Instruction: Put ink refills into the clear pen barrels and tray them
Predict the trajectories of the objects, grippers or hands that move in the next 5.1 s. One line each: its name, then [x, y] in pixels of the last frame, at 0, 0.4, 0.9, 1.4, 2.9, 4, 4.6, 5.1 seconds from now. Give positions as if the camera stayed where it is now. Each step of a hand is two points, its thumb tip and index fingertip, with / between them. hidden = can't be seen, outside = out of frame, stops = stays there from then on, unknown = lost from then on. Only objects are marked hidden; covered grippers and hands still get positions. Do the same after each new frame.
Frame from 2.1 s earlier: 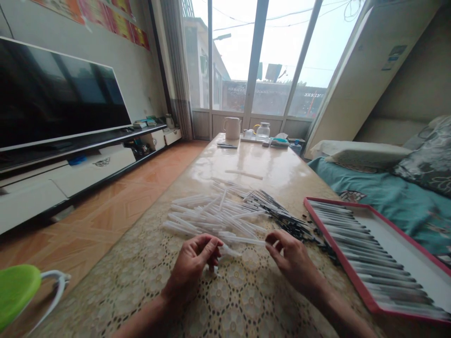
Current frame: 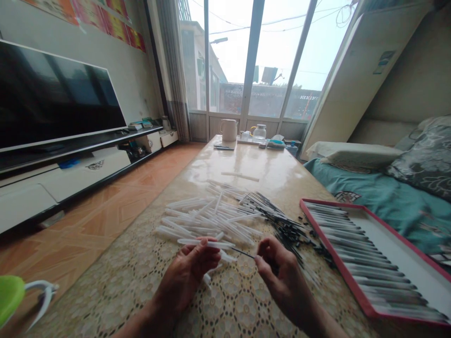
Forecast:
clear pen barrel: [206, 244] [204, 241] [206, 243] [213, 249] [216, 254] [216, 254] [216, 254] [218, 258]
black ink refill: [244, 253] [209, 240] hidden hidden hidden hidden hidden hidden
small black end plug: hidden hidden hidden [247, 254] [248, 260] [245, 260] [246, 262] [248, 266]
left hand: [210, 244]/[214, 242] [207, 243]/[211, 240] [210, 244]/[214, 240] [219, 247]/[224, 247] [220, 253]/[226, 251] [222, 252]/[226, 250] [223, 254]/[227, 253] [226, 260]/[230, 256]
right hand: [255, 259]/[259, 265] [281, 230]/[278, 234] [286, 228]/[286, 230] [248, 259]/[250, 263] [247, 257]/[248, 274] [247, 259]/[246, 275] [245, 259]/[248, 280] [247, 256]/[246, 277]

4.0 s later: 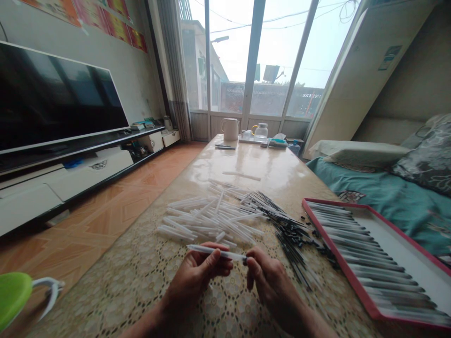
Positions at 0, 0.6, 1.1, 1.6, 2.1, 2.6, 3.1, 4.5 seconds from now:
clear pen barrel: [216, 253] [217, 254] [219, 258] [242, 235] [242, 238] [236, 253] [236, 266] [333, 203]
clear pen cap: hidden hidden hidden hidden [205, 266] [213, 253] [224, 260] hidden
left hand: [222, 252]/[226, 250] [223, 254]/[227, 253] [227, 259]/[231, 256] [209, 263]/[210, 264] [205, 270]/[204, 269] [214, 255]/[214, 251] [222, 260]/[224, 258] [207, 238]/[208, 234]
right hand: [247, 259]/[247, 275] [246, 259]/[249, 280] [248, 256]/[247, 277] [254, 253]/[250, 256] [261, 252]/[256, 249] [260, 258]/[256, 262] [246, 273]/[243, 274] [341, 209]/[335, 207]

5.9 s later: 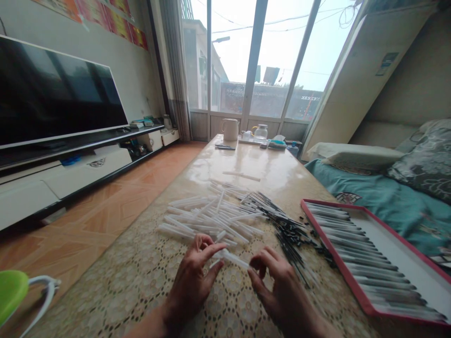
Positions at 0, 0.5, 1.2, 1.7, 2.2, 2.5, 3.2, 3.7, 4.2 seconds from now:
clear pen barrel: [236, 260] [205, 241] [205, 240] [207, 243] [215, 248] [203, 236] [209, 243] [210, 245] [213, 247]
black ink refill: hidden hidden [248, 256] [239, 259] hidden hidden hidden hidden hidden
left hand: [222, 261]/[228, 246] [212, 240]/[210, 238] [204, 239]/[204, 238] [209, 239]/[208, 239] [217, 247]/[217, 245] [200, 241]/[202, 235] [212, 243]/[210, 241] [215, 244]/[213, 243] [217, 246]/[216, 245]
right hand: [253, 270]/[252, 277] [290, 241]/[291, 243] [256, 261]/[257, 268] [250, 266]/[251, 274] [258, 228]/[254, 242] [288, 231]/[287, 232] [239, 251]/[241, 252] [234, 250]/[238, 255] [239, 253]/[240, 262]

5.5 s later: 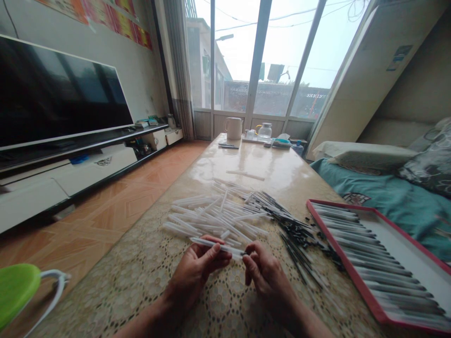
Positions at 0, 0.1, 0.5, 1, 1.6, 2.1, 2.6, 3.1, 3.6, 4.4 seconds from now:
clear pen barrel: [218, 246] [219, 247] [220, 252] [248, 233] [242, 249] [239, 249] [239, 258] [241, 266] [327, 214] hidden
small black end plug: [245, 253] [247, 254] [241, 262] hidden hidden hidden hidden hidden hidden hidden
clear pen cap: hidden hidden hidden [220, 264] [217, 244] [220, 245] [227, 253] [230, 260] [313, 208] hidden
left hand: [222, 246]/[221, 244] [223, 246]/[222, 244] [230, 255]/[229, 254] [221, 268]/[220, 267] [217, 243]/[218, 239] [219, 246]/[220, 243] [222, 248]/[224, 247] [226, 255]/[226, 254] [212, 236]/[211, 229] [221, 242]/[220, 242]
right hand: [246, 254]/[245, 263] [245, 255]/[245, 264] [243, 258]/[239, 258] [256, 245]/[252, 247] [260, 261]/[254, 259] [259, 261]/[253, 261] [247, 264]/[248, 272] [243, 267]/[246, 286] [329, 219]/[322, 218] [295, 220]/[293, 223]

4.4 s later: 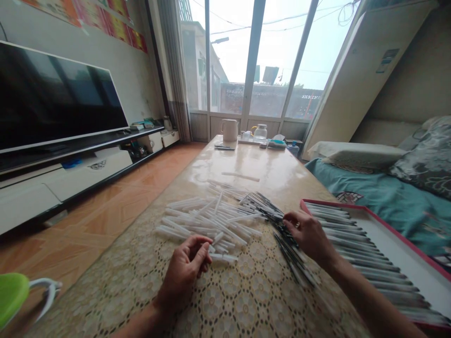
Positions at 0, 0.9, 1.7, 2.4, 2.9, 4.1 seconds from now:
black ink refill: hidden hidden [283, 248] [250, 252] [237, 262] hidden
right hand: [288, 221]/[286, 223] [256, 249]/[254, 253] [282, 251]/[287, 254] [259, 257]/[261, 266] [246, 262]/[252, 272] [248, 244]/[249, 245]

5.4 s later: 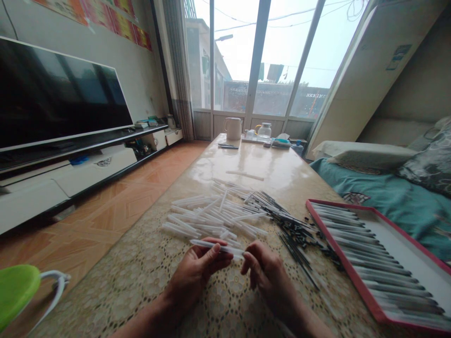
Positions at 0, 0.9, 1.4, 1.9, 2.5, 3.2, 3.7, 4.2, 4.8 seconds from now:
clear pen barrel: [217, 247] [218, 247] [218, 248] [219, 250] [246, 234] [248, 238] [240, 245] stops
left hand: [223, 247]/[224, 246] [222, 247]/[225, 246] [222, 247]/[225, 246] [225, 251]/[228, 250] [222, 255]/[232, 240] [216, 243]/[218, 240] [218, 238]/[217, 239] [219, 240]/[217, 239] [220, 248]/[222, 244]
right hand: [245, 253]/[246, 265] [246, 255]/[246, 266] [246, 255]/[247, 268] [248, 255]/[247, 270] [258, 248]/[254, 251] [268, 246]/[264, 248] [264, 254]/[259, 254] [263, 255]/[259, 256] [268, 256]/[264, 256]

